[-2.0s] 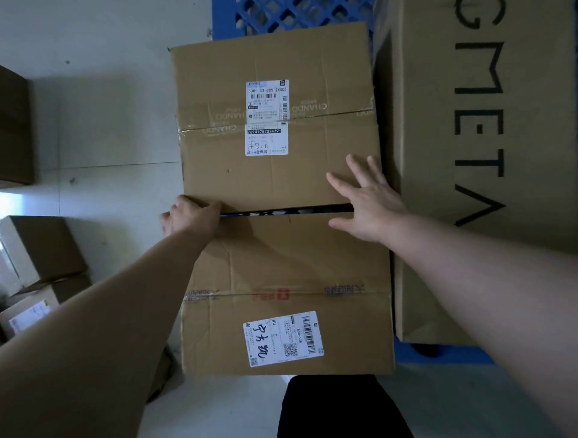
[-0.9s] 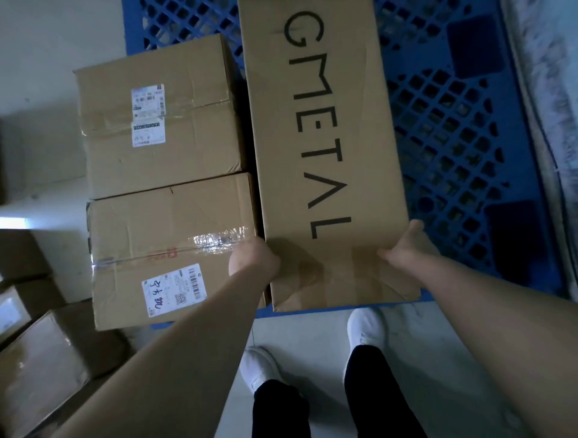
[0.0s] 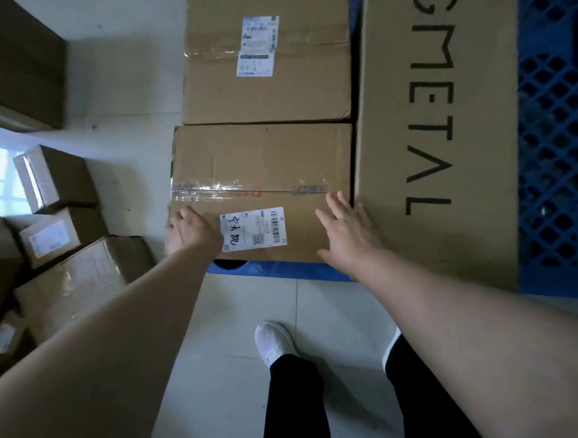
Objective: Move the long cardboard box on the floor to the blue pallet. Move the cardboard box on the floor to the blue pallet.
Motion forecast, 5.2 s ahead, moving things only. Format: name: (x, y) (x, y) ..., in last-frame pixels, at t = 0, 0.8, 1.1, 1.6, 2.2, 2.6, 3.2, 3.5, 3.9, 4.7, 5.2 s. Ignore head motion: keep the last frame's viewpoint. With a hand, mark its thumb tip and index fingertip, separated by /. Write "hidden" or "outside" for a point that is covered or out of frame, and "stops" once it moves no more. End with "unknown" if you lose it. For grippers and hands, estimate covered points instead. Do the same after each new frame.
square cardboard box with central label: (266, 47) (266, 47) (266, 47) (266, 47) (266, 47) (266, 47) (266, 47) (266, 47) (266, 47) (264, 48) (252, 50)
cardboard box with handwritten label and red logo: (262, 192) (270, 207) (267, 207) (268, 213) stops
left hand: (208, 232)/(187, 216) (190, 246)/(178, 229) (191, 255)/(162, 226) (196, 260)/(168, 246) (196, 215)/(203, 204) outside/(54, 145) unknown
right hand: (317, 245)/(317, 202) (301, 292)/(300, 231) (310, 264)/(320, 210) (364, 283)/(398, 232) (323, 211)/(310, 209) (295, 168)/(271, 190) unknown

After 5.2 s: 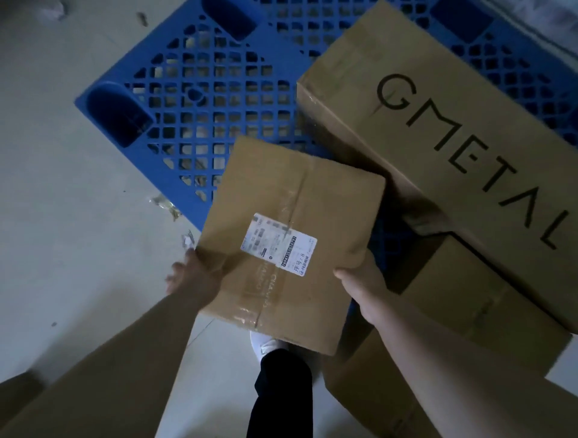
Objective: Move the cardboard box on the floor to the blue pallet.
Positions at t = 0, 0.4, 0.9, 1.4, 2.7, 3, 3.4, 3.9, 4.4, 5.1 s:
long GMETAL cardboard box: (462, 158) (462, 158) (462, 158) (462, 158) (462, 158) (462, 158) (462, 158) (461, 162) (459, 168) (474, 176)
square cardboard box with central label: (287, 244) (270, 230) (290, 207) (292, 199) stops
cardboard box with handwritten label and red logo: (456, 339) (456, 339) (456, 339) (447, 361) (430, 341) (432, 336) (434, 327) (456, 329) (446, 329) (411, 341)
left hand: (224, 265)/(191, 254) (269, 301)/(239, 311) (261, 263)/(240, 257) (349, 330)/(336, 342) (423, 391)/(382, 391) unknown
right hand: (335, 266)/(345, 251) (322, 210)/(322, 189) (341, 249)/(364, 208) (434, 316)/(476, 296) unknown

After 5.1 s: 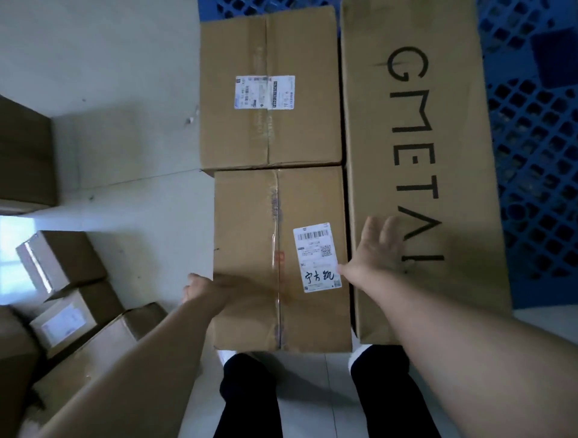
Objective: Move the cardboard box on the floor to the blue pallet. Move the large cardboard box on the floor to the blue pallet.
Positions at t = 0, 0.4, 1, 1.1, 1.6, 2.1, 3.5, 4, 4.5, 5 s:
long GMETAL cardboard box: (420, 163) (420, 163) (420, 163) (420, 163) (413, 171) (403, 161) stops
square cardboard box with central label: (269, 90) (269, 90) (271, 93) (270, 93) (267, 95) (250, 98) stops
left hand: (227, 293)/(197, 284) (234, 306)/(217, 298) (227, 165)/(204, 160) (240, 165)/(225, 152) (292, 145)/(281, 118) (283, 148)/(271, 121) outside/(13, 384) unknown
right hand: (342, 265)/(375, 214) (317, 261)/(345, 218) (385, 163)/(430, 154) (407, 157)/(453, 141) (415, 161)/(455, 167) (399, 155)/(472, 131) (146, 382)/(123, 403) unknown

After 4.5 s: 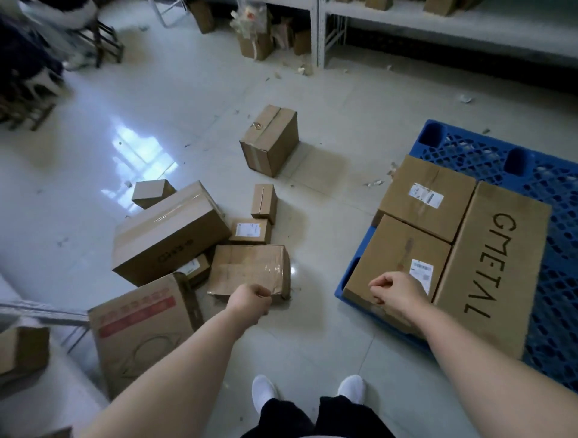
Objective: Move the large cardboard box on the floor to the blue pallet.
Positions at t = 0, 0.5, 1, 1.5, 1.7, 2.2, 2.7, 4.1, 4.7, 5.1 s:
left hand: (267, 297)/(269, 293) (171, 303)/(175, 299) (142, 327)/(148, 324) (176, 286)/(177, 284) (192, 255)/(191, 256) (172, 194)/(174, 198) (135, 212)/(141, 218) (190, 176)/(192, 186) (187, 214)/(187, 229) (180, 221)/(186, 233)
right hand: (374, 290)/(368, 289) (261, 282)/(253, 283) (235, 293)/(225, 294) (258, 256)/(249, 255) (273, 228)/(264, 226) (222, 173)/(215, 172) (176, 172)/(170, 171) (196, 145)/(197, 147) (186, 184)/(185, 180) (185, 188)/(190, 189)

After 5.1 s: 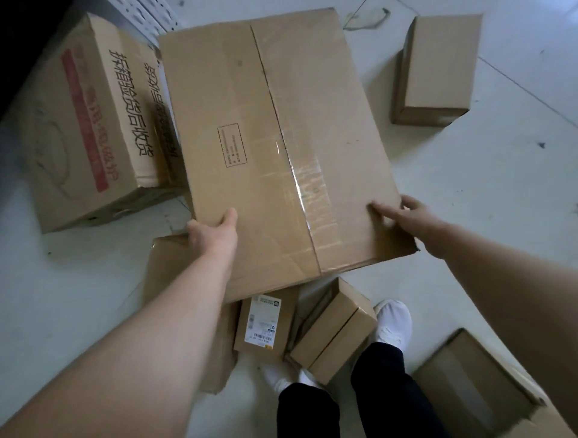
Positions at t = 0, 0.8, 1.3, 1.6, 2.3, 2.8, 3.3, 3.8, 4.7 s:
large taped cardboard box: (284, 149) (250, 194) (28, 351) outside outside outside outside outside outside
left hand: (230, 207)/(203, 220) (2, 328)/outside unknown
right hand: (372, 199)/(389, 196) (392, 326)/(452, 295) unknown

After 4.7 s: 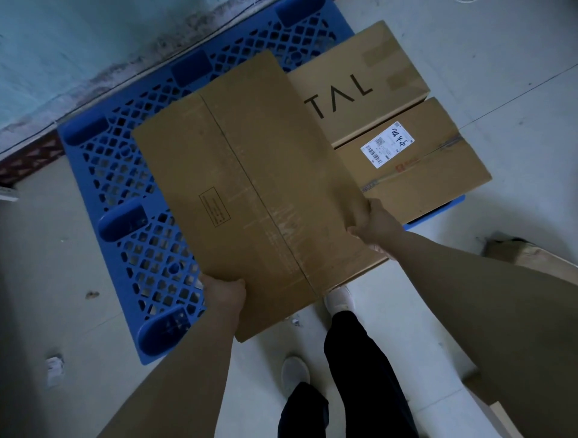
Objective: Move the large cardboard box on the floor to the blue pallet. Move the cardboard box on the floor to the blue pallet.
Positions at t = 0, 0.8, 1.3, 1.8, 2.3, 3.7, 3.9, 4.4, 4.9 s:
large taped cardboard box: (257, 194) (264, 179) stops
left hand: (240, 280)/(205, 274) (235, 198)/(236, 195) (312, 279)/(332, 263) outside outside outside outside outside outside
right hand: (346, 227)/(367, 200) (327, 213)/(324, 215) (422, 368)/(401, 365) outside outside outside outside outside outside

